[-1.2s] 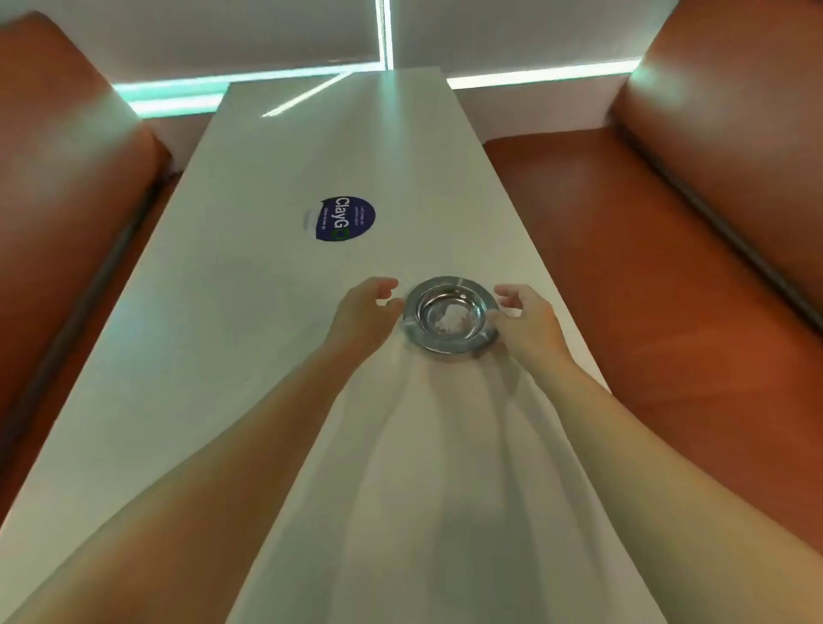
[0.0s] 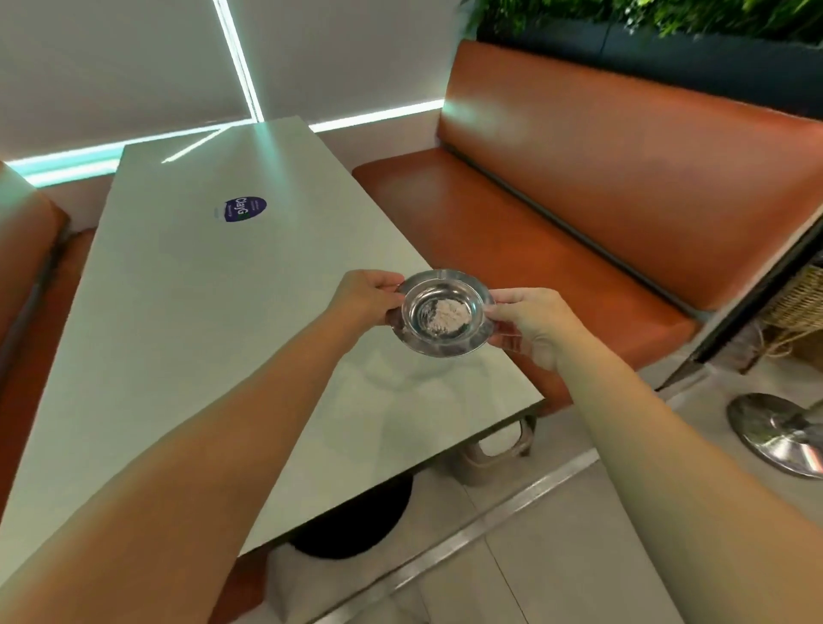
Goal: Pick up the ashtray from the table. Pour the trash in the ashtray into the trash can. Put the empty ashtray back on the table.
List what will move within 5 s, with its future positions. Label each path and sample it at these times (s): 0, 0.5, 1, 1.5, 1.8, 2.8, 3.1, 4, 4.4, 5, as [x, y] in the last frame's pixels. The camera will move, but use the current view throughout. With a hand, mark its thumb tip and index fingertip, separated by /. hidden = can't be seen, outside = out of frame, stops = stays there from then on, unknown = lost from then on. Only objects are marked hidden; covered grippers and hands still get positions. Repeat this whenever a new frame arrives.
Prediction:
round metal ashtray: [444, 313] [645, 379] [600, 442] [531, 435] [515, 438] [492, 434] [487, 437] [507, 402] [547, 356] [497, 277]
white trash can lid: [500, 439] [500, 439] [500, 439] [500, 439] [493, 404] [491, 390] [495, 391] [529, 407] stops
crumpled white paper trash: [447, 318] [650, 380] [603, 442] [533, 436] [519, 438] hidden hidden hidden hidden hidden
left hand: [401, 304]/[400, 283] [588, 336]/[585, 319] [547, 440]/[543, 428] [491, 415]/[476, 402] [487, 403]/[467, 385] [473, 397]/[459, 380] [475, 398]/[461, 381] [483, 401]/[494, 406] [521, 355]/[537, 356] [464, 285]/[485, 281]
right hand: [480, 311]/[472, 302] [686, 380]/[675, 368] [631, 447]/[622, 439] [550, 437]/[546, 431] [531, 439]/[530, 432] [496, 427]/[498, 428] [500, 436]/[488, 434] [524, 403]/[526, 400] [565, 355]/[565, 352] [516, 272]/[515, 268]

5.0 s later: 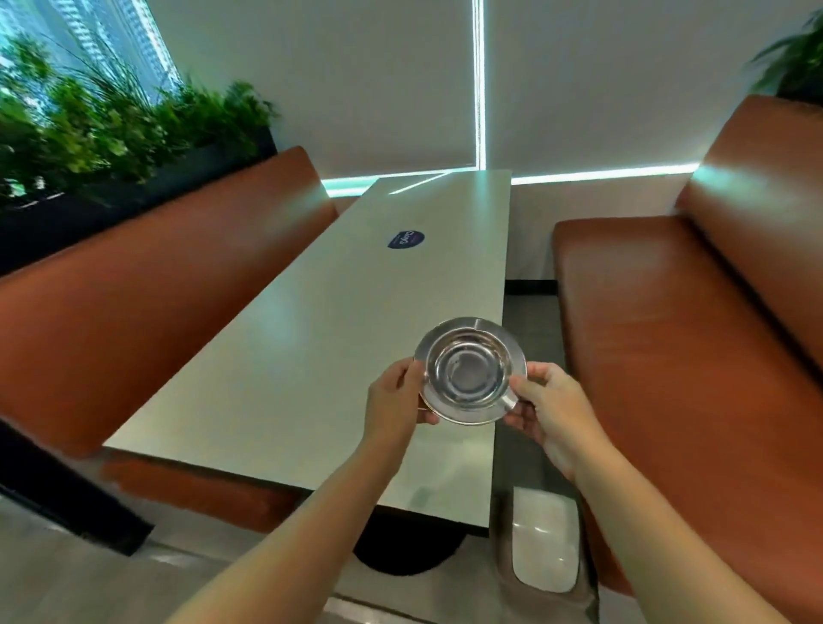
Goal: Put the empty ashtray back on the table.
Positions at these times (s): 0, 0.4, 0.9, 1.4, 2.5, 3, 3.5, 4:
round metal ashtray: [471, 371] [365, 305] [360, 249] [390, 235] [406, 238] stops
left hand: [419, 362]/[437, 366] [319, 298]/[332, 300] [330, 241]/[339, 240] [370, 233]/[373, 234] [388, 236]/[388, 237] [387, 236]/[386, 236] [384, 236]/[384, 235] [379, 229]/[378, 233]
right hand: [507, 375]/[505, 371] [393, 306]/[395, 302] [379, 252]/[381, 249] [406, 242]/[401, 236] [422, 242]/[418, 236] [421, 241]/[423, 239] [419, 240]/[424, 238] [418, 233]/[428, 227]

